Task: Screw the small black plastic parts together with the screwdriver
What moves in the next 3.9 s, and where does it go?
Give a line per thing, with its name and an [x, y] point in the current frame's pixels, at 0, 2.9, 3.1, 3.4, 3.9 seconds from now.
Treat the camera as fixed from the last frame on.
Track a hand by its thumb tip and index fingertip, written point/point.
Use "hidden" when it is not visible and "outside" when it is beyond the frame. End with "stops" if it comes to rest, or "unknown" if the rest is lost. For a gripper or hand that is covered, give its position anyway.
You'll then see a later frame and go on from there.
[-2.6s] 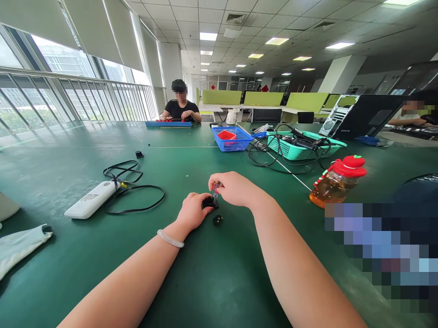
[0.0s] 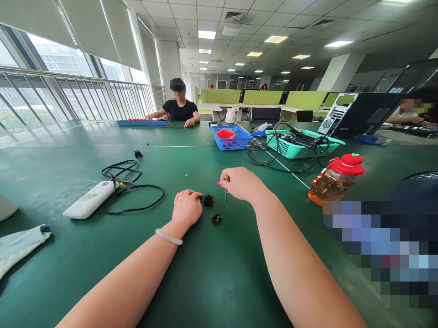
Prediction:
small screwdriver: [226, 189] [238, 207] stops
square black plastic housing: [208, 200] [95, 242] [96, 243] stops
left hand: [197, 197]/[203, 197] [90, 235]/[90, 223] unknown
right hand: [222, 183]/[224, 188] [233, 206]/[233, 213] stops

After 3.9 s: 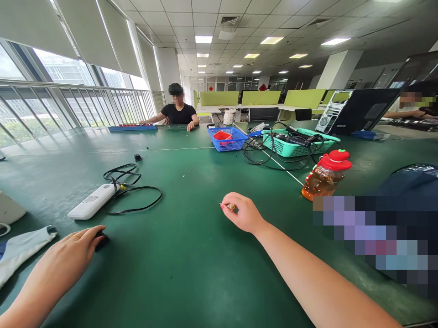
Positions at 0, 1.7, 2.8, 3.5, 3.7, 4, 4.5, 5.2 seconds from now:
small screwdriver: [229, 207] [230, 207] [230, 207] [231, 207] [229, 206] [226, 209] [215, 230] [220, 216]
square black plastic housing: [101, 241] [99, 247] [105, 249] [212, 203] stops
left hand: [103, 236]/[103, 227] [97, 246]/[108, 232] [113, 246]/[120, 235] [216, 208]/[216, 190] [213, 209]/[213, 195] [213, 208]/[214, 199] stops
right hand: [223, 205]/[224, 211] [224, 205]/[225, 211] [224, 205]/[224, 210] [231, 205]/[228, 210] [231, 202]/[227, 209] [224, 207]/[222, 211] [208, 230]/[211, 233] [218, 213]/[214, 216]

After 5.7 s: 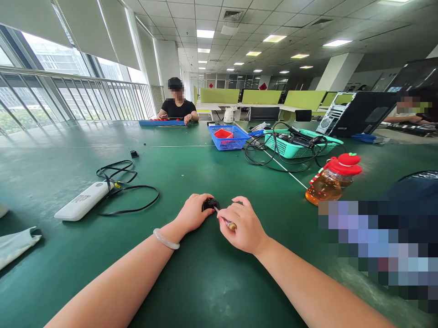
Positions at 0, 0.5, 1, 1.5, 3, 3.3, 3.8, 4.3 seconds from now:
small screwdriver: [226, 220] [228, 212] [243, 198] [234, 202] [232, 208] [243, 195] [235, 198] [244, 195]
square black plastic housing: [209, 204] [210, 204] [210, 205] [210, 207] [209, 208] [211, 208] [211, 208] [218, 214]
left hand: [212, 209]/[214, 200] [212, 210]/[213, 197] [213, 210]/[215, 197] [214, 213]/[217, 199] [216, 212]/[216, 203] [201, 197]/[209, 188] [202, 200]/[203, 203] [225, 217]/[225, 211]
right hand: [223, 216]/[220, 222] [227, 209]/[222, 213] [243, 190]/[239, 200] [234, 194]/[231, 204] [228, 204]/[225, 212] [248, 190]/[240, 197] [240, 190]/[235, 198] [251, 186]/[244, 195]

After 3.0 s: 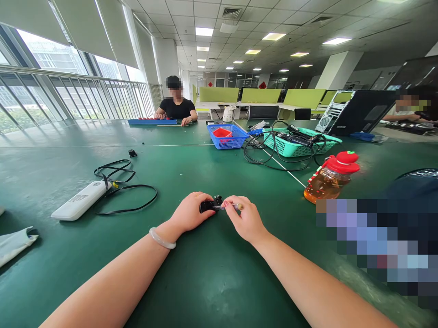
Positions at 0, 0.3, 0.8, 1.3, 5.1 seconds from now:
small screwdriver: [229, 207] [240, 194] [233, 197] [242, 194] [236, 199]
square black plastic housing: [207, 207] [209, 208] [209, 208] [216, 213] [27, 301]
left hand: [214, 211]/[214, 202] [198, 196]/[207, 187] [200, 199]/[201, 202] [223, 216]/[223, 210] unknown
right hand: [226, 203]/[223, 211] [245, 188]/[238, 195] [237, 189]/[233, 197] [249, 185]/[242, 194] [240, 191]/[234, 201]

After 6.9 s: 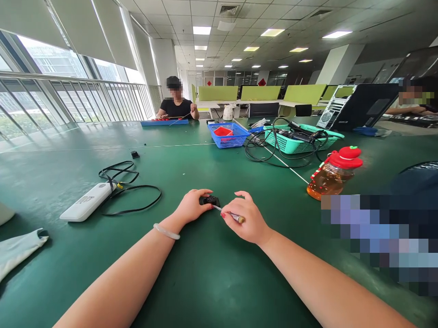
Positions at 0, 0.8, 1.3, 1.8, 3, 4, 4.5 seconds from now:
small screwdriver: [229, 213] [228, 219] [227, 218] [232, 217] [227, 218] [243, 199] [240, 205]
left hand: [212, 206]/[212, 193] [212, 205]/[213, 195] [211, 205]/[213, 195] [212, 204]/[213, 196] [211, 205]/[212, 196] [216, 210]/[219, 199] [217, 213]/[218, 198]
right hand: [225, 211]/[225, 219] [222, 215]/[223, 223] [221, 215]/[222, 222] [225, 212]/[225, 220] [221, 214]/[222, 221] [243, 186]/[242, 201] [234, 194]/[236, 210]

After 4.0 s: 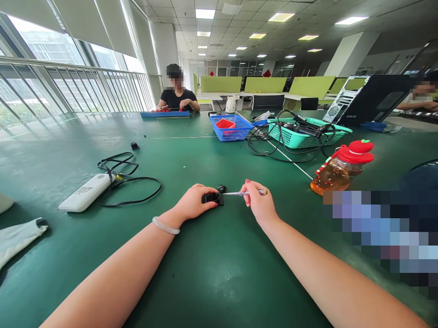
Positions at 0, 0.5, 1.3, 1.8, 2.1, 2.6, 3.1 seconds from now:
small screwdriver: [245, 193] [242, 199] [232, 209] [238, 199] [241, 190] [250, 191] [250, 191]
left hand: [217, 204]/[219, 193] [217, 206]/[218, 191] [218, 208]/[219, 191] [216, 200]/[219, 187] [204, 189]/[209, 177] [206, 192]/[209, 191] [215, 199]/[221, 186]
right hand: [245, 180]/[244, 195] [236, 187]/[237, 204] [225, 204]/[227, 216] [234, 190]/[234, 204] [239, 184]/[237, 193] [248, 179]/[245, 193] [250, 180]/[248, 194]

